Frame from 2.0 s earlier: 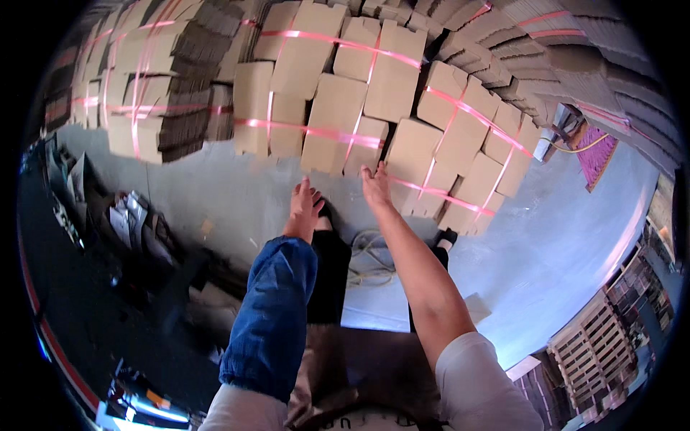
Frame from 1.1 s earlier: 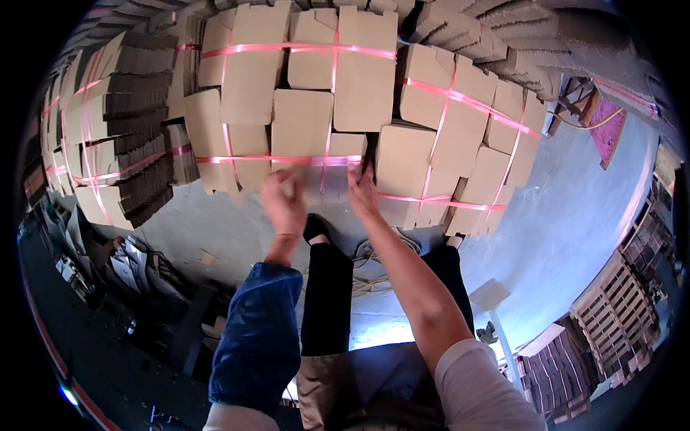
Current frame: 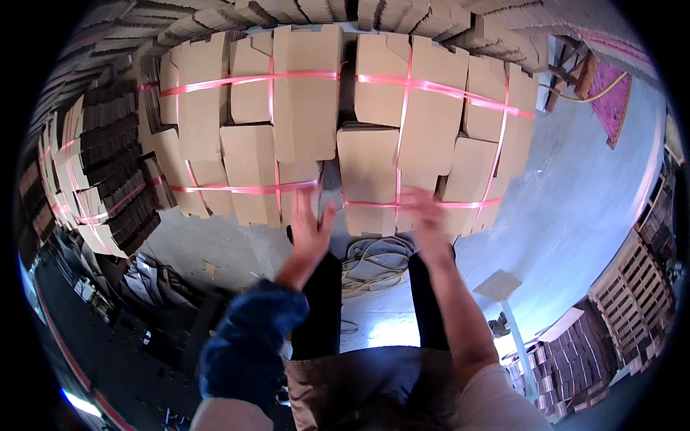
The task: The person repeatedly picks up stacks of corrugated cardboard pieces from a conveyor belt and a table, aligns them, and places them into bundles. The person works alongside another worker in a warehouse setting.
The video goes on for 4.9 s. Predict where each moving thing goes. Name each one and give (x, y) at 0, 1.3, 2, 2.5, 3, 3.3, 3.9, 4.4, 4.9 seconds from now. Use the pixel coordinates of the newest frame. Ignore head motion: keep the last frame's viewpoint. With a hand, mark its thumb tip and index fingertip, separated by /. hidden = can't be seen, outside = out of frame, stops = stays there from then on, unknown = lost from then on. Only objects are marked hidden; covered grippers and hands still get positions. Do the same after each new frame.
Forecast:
left hand: (327, 200)/(317, 185) (301, 357)/(298, 343) (408, 430)/(409, 418) outside outside outside outside outside outside
right hand: (413, 203)/(412, 187) (482, 329)/(490, 316) (533, 314)/(537, 294) outside outside outside outside outside/(344, 428) outside

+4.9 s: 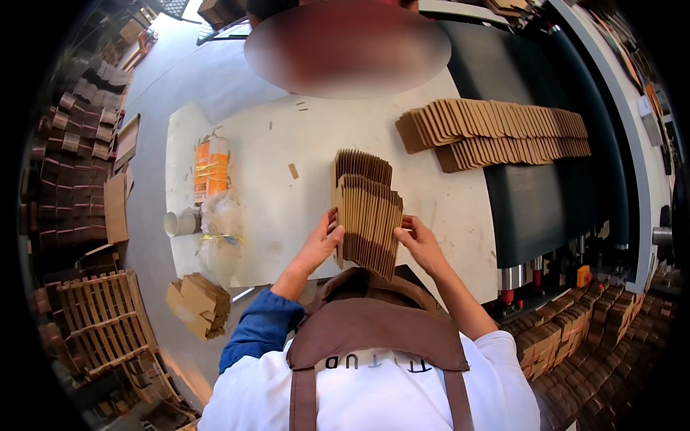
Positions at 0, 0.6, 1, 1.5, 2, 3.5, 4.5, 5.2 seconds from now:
stack of brown cardboard blanks: (367, 215) (258, 152) (231, 155) (257, 150) stops
stack of brown cardboard blanks: hidden hidden hidden (454, 132) (474, 137) (536, 121) (403, 190) (402, 186)
left hand: (347, 228)/(338, 208) (228, 162)/(238, 159) (185, 165)/(185, 162) (408, 170)/(407, 168) (433, 155)/(427, 157) (516, 143)/(500, 108) (390, 187)/(397, 152) (362, 222)/(358, 202)
right hand: (401, 229)/(402, 220) (247, 151)/(267, 145) (231, 168)/(240, 154) (381, 213)/(381, 210) (532, 171)/(528, 173) (536, 138)/(530, 132) (426, 223)/(431, 211) (429, 228)/(431, 208)

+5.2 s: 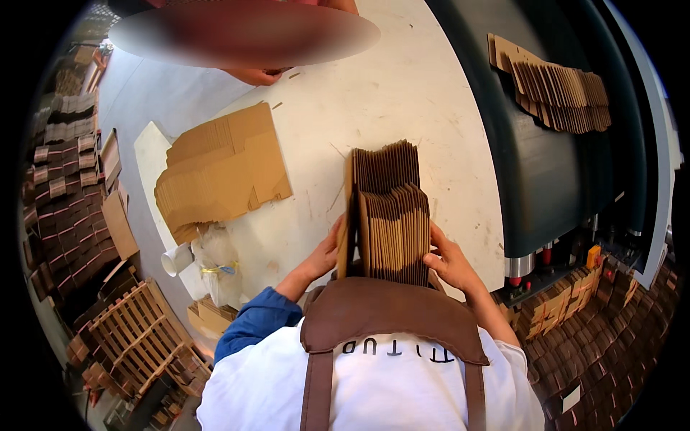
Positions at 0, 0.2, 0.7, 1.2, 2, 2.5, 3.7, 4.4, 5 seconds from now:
stack of brown cardboard blanks: (386, 213) (386, 214) (392, 212) (377, 211) (384, 191) (370, 163) (367, 190) (268, 152) (207, 172)
left hand: (349, 243)/(342, 211) (358, 232)/(355, 210) (391, 194)/(411, 179) (355, 228)/(352, 194) (427, 215)/(429, 188) (505, 149)/(512, 155) (357, 224)/(338, 194) (252, 152)/(267, 137) (212, 235)/(213, 222)
right hand: (422, 258)/(426, 217) (417, 256)/(425, 214) (415, 260)/(424, 218) (423, 230)/(411, 213) (410, 211)/(423, 190) (401, 222)/(415, 202) (434, 191)/(430, 198) (272, 130)/(301, 119) (244, 175)/(254, 162)

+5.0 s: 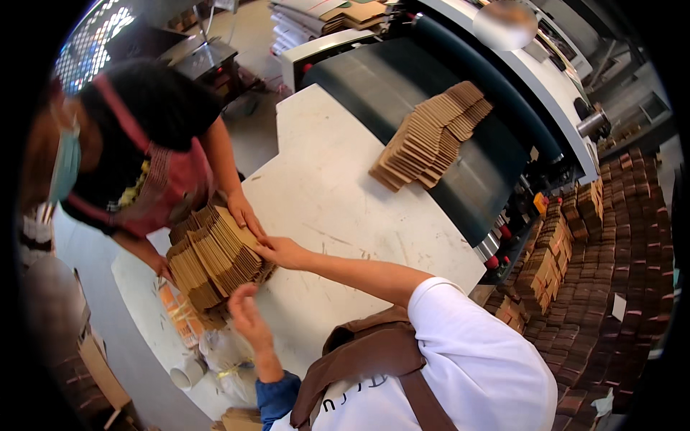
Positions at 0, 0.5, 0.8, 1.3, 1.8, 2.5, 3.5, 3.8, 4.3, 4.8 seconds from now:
stack of brown cardboard blanks: (415, 153) (415, 153) (417, 150) (414, 139) (438, 137) (390, 241) (375, 249) (376, 251) (361, 256) (366, 255)
left hand: (248, 297)/(246, 287) (411, 195)/(404, 194) (412, 182)/(403, 178) (419, 168)/(411, 162) (452, 175)/(425, 144) (384, 256)/(357, 237) (327, 199)/(338, 194) (354, 286)/(346, 266) (353, 277)/(338, 255) (388, 268)/(375, 250)
right hand: (259, 250)/(262, 244) (453, 168)/(452, 165) (458, 140)/(459, 131) (450, 143)/(453, 131) (457, 133)/(448, 127) (413, 214)/(401, 220) (416, 260)/(409, 240) (414, 248)/(408, 239) (400, 234)/(378, 247) (404, 231)/(396, 235)

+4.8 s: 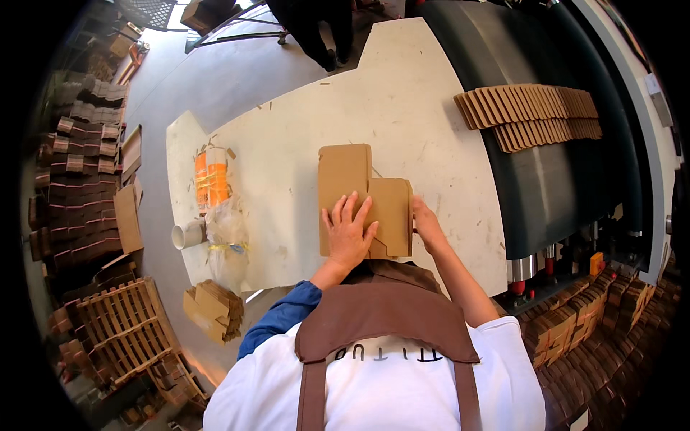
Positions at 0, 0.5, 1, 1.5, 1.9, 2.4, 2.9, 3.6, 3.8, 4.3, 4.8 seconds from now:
stack of brown cardboard blanks: (362, 201) (354, 189) (349, 183) (346, 195) (364, 195) (344, 193) (281, 155) (242, 156) (242, 158) (237, 159) (267, 150)
clear plastic bag with yellow tie: (227, 244) (227, 244) (227, 244) (227, 244) (227, 244) (227, 244) (227, 244) (237, 233) (235, 237) stops
left hand: (372, 223)/(368, 199) (453, 186)/(453, 169) (455, 141)/(464, 146) (439, 128)/(451, 126) (460, 128)/(470, 128) (324, 210)/(317, 194) (251, 163)/(260, 156) (248, 224)/(228, 213) (256, 226)/(234, 213) (248, 226)/(230, 216) (448, 154)/(444, 153)
right hand: (410, 198)/(408, 199) (389, 213)/(404, 194) (389, 216)/(406, 197) (389, 223)/(409, 206) (425, 209)/(423, 211) (389, 199)/(391, 203) (271, 149)/(294, 139) (254, 158)/(268, 144) (252, 162)/(266, 146) (256, 166)/(267, 156) (471, 194)/(467, 192)

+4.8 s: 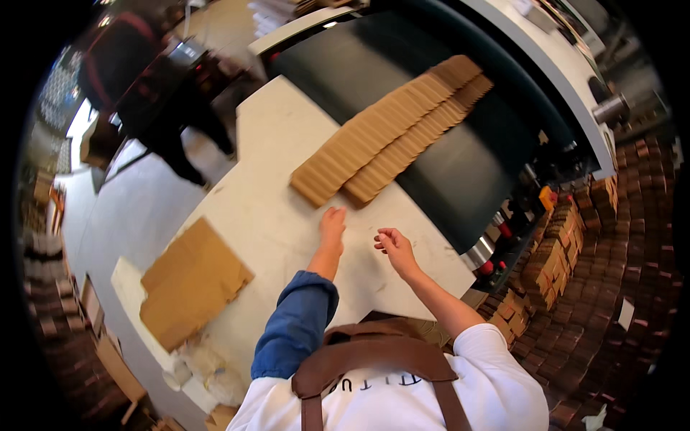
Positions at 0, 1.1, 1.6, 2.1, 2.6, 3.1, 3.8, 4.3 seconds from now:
stack of brown cardboard blanks: (350, 162) (389, 135) (398, 145) (355, 218) (339, 289) (336, 291) (333, 283) (340, 276)
left hand: (345, 208)/(342, 207) (391, 154)/(377, 151) (407, 202)/(378, 156) (339, 268)/(315, 219) (320, 305)/(299, 272) (307, 242)/(324, 233) (311, 302)/(301, 281) (359, 288)/(344, 273)
right hand: (382, 235)/(379, 232) (430, 127)/(436, 116) (430, 135)/(422, 126) (386, 187)/(377, 195) (362, 288)/(364, 264) (373, 299)/(368, 272) (364, 280)/(355, 272) (389, 256)/(380, 258)

